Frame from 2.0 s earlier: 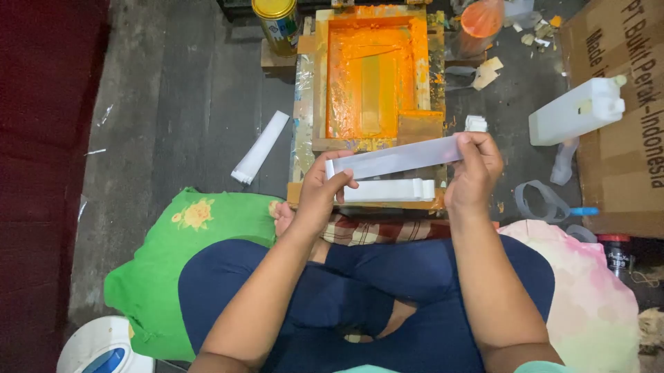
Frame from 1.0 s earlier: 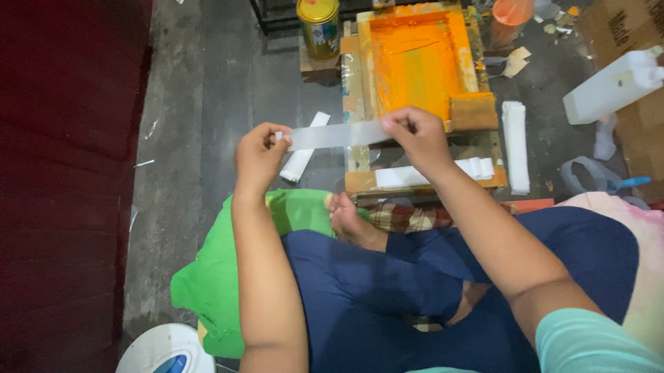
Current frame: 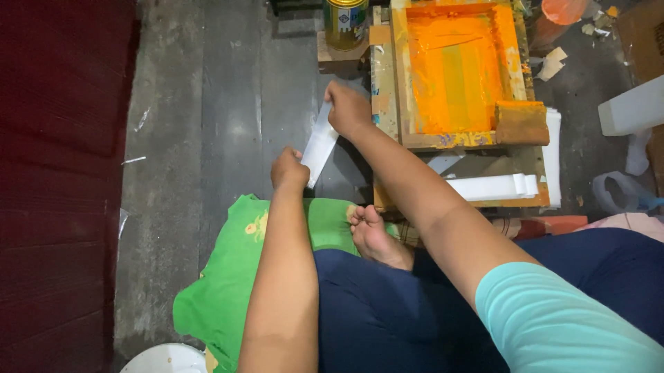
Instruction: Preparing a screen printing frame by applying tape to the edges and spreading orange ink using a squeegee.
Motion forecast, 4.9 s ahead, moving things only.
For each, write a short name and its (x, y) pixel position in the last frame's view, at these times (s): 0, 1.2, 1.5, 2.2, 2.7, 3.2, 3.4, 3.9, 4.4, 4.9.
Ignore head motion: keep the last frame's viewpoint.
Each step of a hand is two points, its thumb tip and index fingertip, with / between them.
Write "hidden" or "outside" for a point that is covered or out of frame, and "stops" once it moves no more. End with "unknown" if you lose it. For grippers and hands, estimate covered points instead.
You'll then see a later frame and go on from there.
left hand: (296, 170)/(298, 158) (302, 167)/(300, 163) (304, 179)/(298, 165) (308, 182)/(299, 170) (311, 182)/(303, 165) stops
right hand: (337, 105)/(330, 102) (337, 128)/(328, 113) (338, 134)/(324, 113) (338, 136)/(327, 116) (338, 135)/(328, 116) (338, 137)/(329, 118) (339, 136)/(329, 119) (339, 138)/(330, 119) (337, 132)/(332, 122) (336, 131)/(334, 125)

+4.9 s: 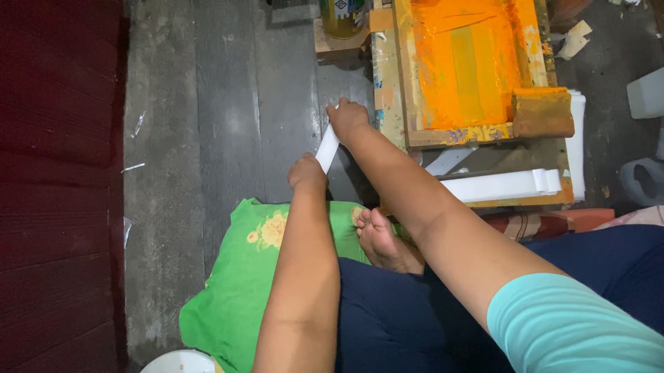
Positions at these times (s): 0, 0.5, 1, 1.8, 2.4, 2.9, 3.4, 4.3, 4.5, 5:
left hand: (319, 176)/(309, 167) (319, 177)/(309, 165) (320, 167)/(307, 155) (458, 195)/(447, 155) (473, 219)/(470, 173) (457, 207)/(460, 179) (454, 205)/(460, 177) (454, 205)/(456, 182) (454, 205)/(456, 182) (447, 204)/(449, 183)
right hand: (341, 126)/(338, 119) (344, 125)/(336, 115) (334, 137)/(324, 113) (598, 166)/(620, 127) (526, 207)/(513, 168) (526, 206)/(516, 178) (531, 200)/(518, 177) stops

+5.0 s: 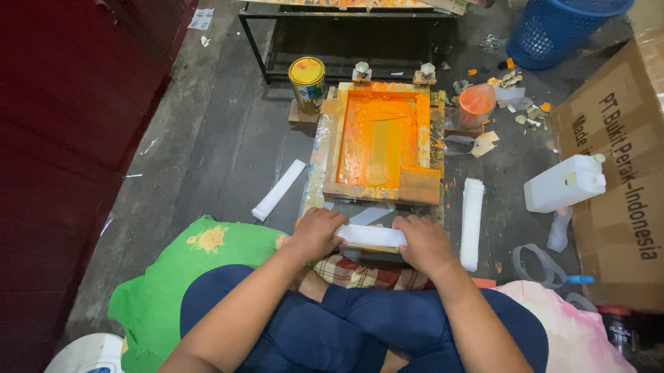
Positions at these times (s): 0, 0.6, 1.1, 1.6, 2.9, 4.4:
translucent white plastic strip: hidden (375, 220) (376, 190) (372, 188) (384, 192) (403, 201)
left hand: (341, 241)/(345, 225) (345, 221)/(342, 216) (323, 182)/(336, 185) (319, 179)/(328, 181) (331, 188)/(337, 189) (358, 216)/(360, 218)
right hand: (401, 248)/(396, 230) (407, 226)/(410, 229) (422, 194)/(421, 193) (412, 193)/(414, 187) (402, 203)/(405, 194) (373, 207)/(369, 200)

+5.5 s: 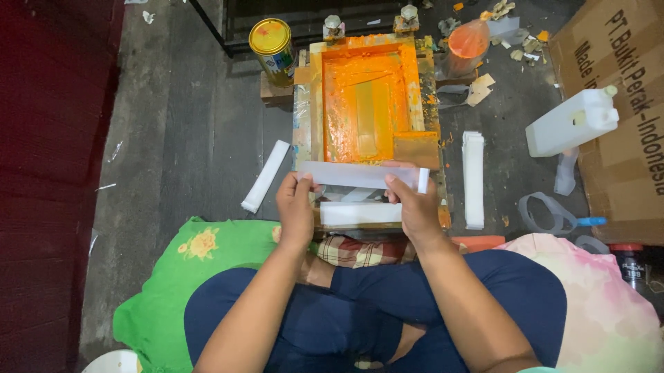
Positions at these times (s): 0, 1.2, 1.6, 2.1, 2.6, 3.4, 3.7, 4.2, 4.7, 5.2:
translucent white plastic strip: (362, 175) (342, 168) (342, 168) (339, 170) (320, 192) (319, 197) (317, 194) (316, 193) (320, 191) (332, 187)
left hand: (306, 177)/(311, 186) (288, 172)/(295, 180) (288, 171)/(295, 177) (308, 176)/(313, 152) (350, 196)/(352, 167) (354, 192)/(368, 190) (351, 190)/(364, 189) (346, 186)/(357, 184) (342, 182)/(352, 178) (339, 179)/(347, 175)
right hand: (387, 177)/(388, 165) (394, 171)/(390, 166) (395, 170)/(393, 163) (394, 170)/(393, 164) (365, 191)/(363, 183) (350, 199)/(353, 193) (354, 199)/(356, 192) (363, 191)/(366, 189) (372, 186)/(375, 183) (384, 178)/(389, 176)

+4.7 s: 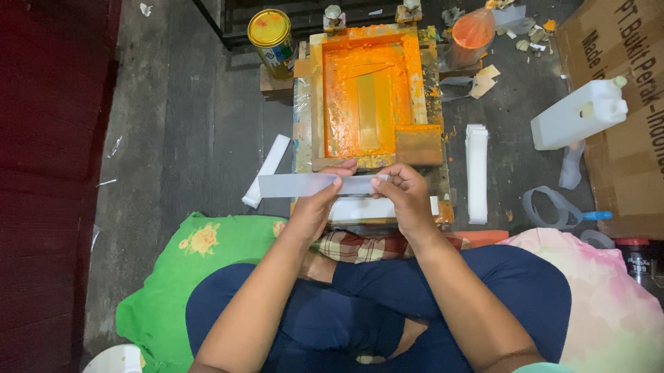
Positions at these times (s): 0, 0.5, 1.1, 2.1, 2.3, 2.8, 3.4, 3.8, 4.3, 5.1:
translucent white plastic strip: (321, 185) (333, 181) (343, 176) (361, 166) (363, 165) (360, 161) (351, 159) (351, 152) (356, 157) (362, 163)
left hand: (343, 176)/(353, 172) (340, 172)/(348, 169) (337, 172)/(343, 168) (326, 167)/(323, 167) (320, 164)/(319, 164) (308, 159)/(306, 158) (302, 160)/(296, 157) (298, 160)/(295, 153) (300, 163)/(296, 159) (305, 167)/(302, 149)
right hand: (374, 180)/(376, 177) (386, 172)/(390, 170) (398, 166)/(402, 165) (414, 159)/(418, 158) (417, 158)/(421, 159) (414, 158)/(418, 156) (408, 162)/(412, 157) (408, 161)/(411, 159) (411, 165)/(417, 163) (422, 161)/(424, 133)

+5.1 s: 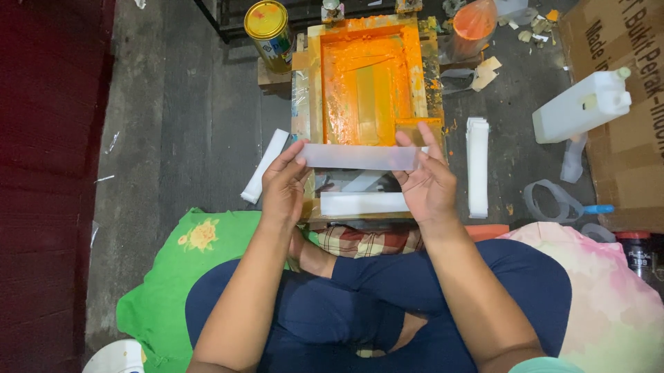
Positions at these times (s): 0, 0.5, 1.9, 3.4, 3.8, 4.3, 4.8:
translucent white plastic strip: (361, 157) (361, 150) (376, 155) (400, 179) (405, 175) (387, 171) (362, 165)
left hand: (303, 162)/(300, 143) (304, 160)/(296, 143) (317, 164)/(312, 157) (364, 198)/(357, 186) (351, 188)/(344, 177) (326, 169)/(321, 161) (302, 165)/(295, 156)
right hand: (422, 155)/(424, 126) (409, 159)/(404, 149) (408, 155)/(400, 144) (363, 184)/(355, 181) (375, 174)/(370, 167) (383, 168)/(380, 160) (384, 164)/(383, 155)

